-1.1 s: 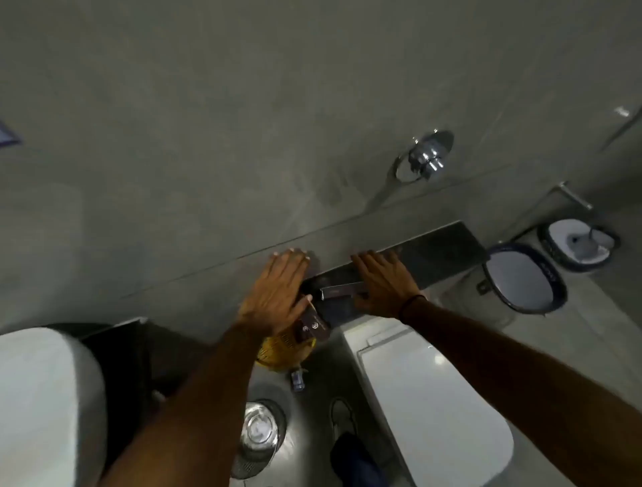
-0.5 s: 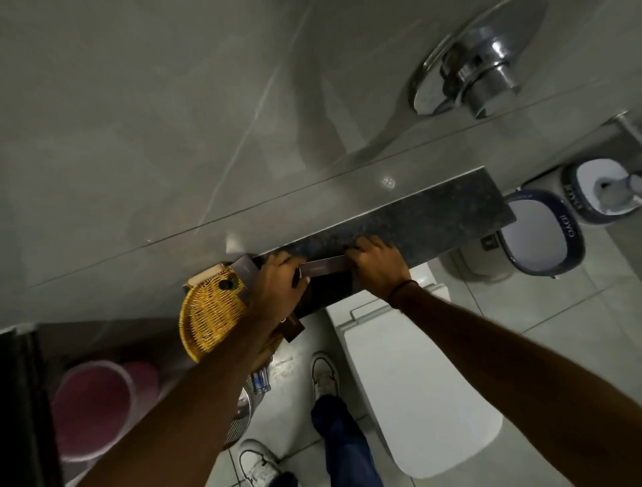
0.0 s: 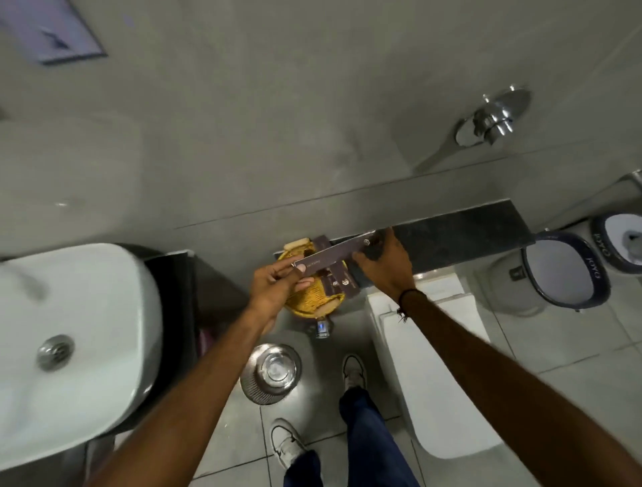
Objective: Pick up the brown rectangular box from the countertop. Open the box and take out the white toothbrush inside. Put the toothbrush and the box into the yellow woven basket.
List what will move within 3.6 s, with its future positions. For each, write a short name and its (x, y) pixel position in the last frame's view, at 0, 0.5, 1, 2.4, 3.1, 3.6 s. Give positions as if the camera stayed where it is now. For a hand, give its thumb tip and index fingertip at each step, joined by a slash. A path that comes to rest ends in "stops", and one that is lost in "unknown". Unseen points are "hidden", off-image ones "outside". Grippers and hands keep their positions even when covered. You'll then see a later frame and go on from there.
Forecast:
long brown rectangular box: (335, 254) (264, 250) (198, 226) (325, 252) stops
white toothbrush: hidden hidden hidden (222, 320) (300, 299) (300, 275)
small toothpaste tube: hidden hidden (169, 338) (175, 324) (262, 277) (290, 282)
left hand: (305, 271)/(304, 259) (197, 310)/(203, 290) (153, 311)/(166, 312) (151, 315)/(176, 332) (253, 274)/(274, 292) (287, 278)/(285, 281)
right hand: (354, 256)/(376, 236) (262, 258)/(295, 230) (82, 300)/(85, 200) (255, 308)/(256, 323) (324, 300)/(323, 292) (309, 284)/(314, 277)

